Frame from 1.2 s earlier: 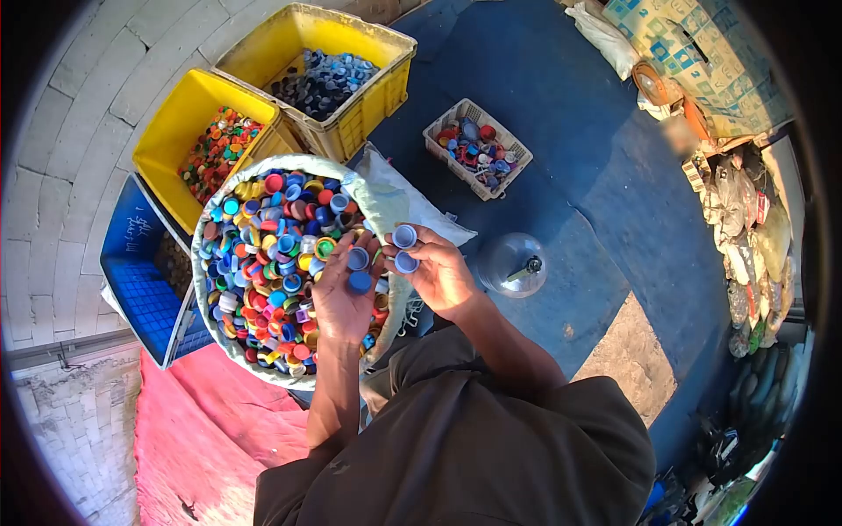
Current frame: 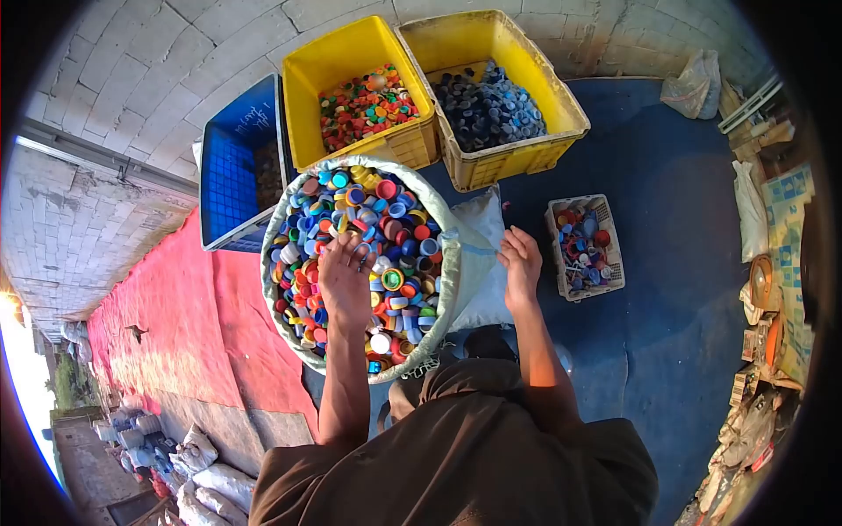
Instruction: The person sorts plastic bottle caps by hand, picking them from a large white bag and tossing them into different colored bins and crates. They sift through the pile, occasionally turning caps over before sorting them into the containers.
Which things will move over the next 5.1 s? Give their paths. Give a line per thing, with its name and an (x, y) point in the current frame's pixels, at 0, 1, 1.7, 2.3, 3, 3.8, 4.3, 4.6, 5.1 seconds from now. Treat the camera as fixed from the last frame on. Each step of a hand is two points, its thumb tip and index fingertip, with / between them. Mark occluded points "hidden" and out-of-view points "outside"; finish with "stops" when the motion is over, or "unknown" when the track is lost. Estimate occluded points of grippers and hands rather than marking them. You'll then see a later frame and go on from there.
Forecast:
handful of blue bottle caps: hidden hidden hidden (392, 258) (431, 293) (414, 252) (415, 254) (416, 255) (388, 316)
left hand: (333, 246)/(345, 238) (284, 319)/(287, 318) (302, 323)/(301, 319) (323, 323)/(301, 312) (306, 318)/(301, 312) (316, 315)/(322, 320) (316, 315)/(318, 319) (283, 325)/(284, 326) (310, 360)/(300, 345)
right hand: (505, 246)/(512, 229) (394, 255)/(381, 230) (389, 265)/(383, 241) (391, 273)/(400, 243) (453, 283)/(435, 270) (412, 253)/(409, 228) (411, 254)/(407, 226) (403, 259)/(414, 233) (381, 299)/(381, 282)

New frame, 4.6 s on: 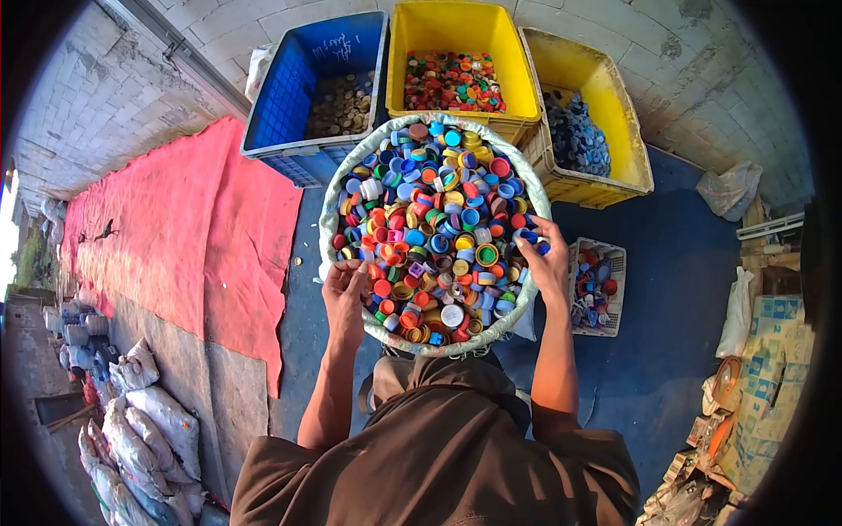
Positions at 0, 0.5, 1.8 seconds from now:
handful of blue bottle caps: (530, 241) (499, 290) (447, 290)
left hand: (363, 265)/(361, 266) (366, 313)/(358, 293) (375, 309)/(356, 268)
right hand: (519, 239)/(532, 220) (504, 270)/(498, 254) (435, 287)/(436, 265)

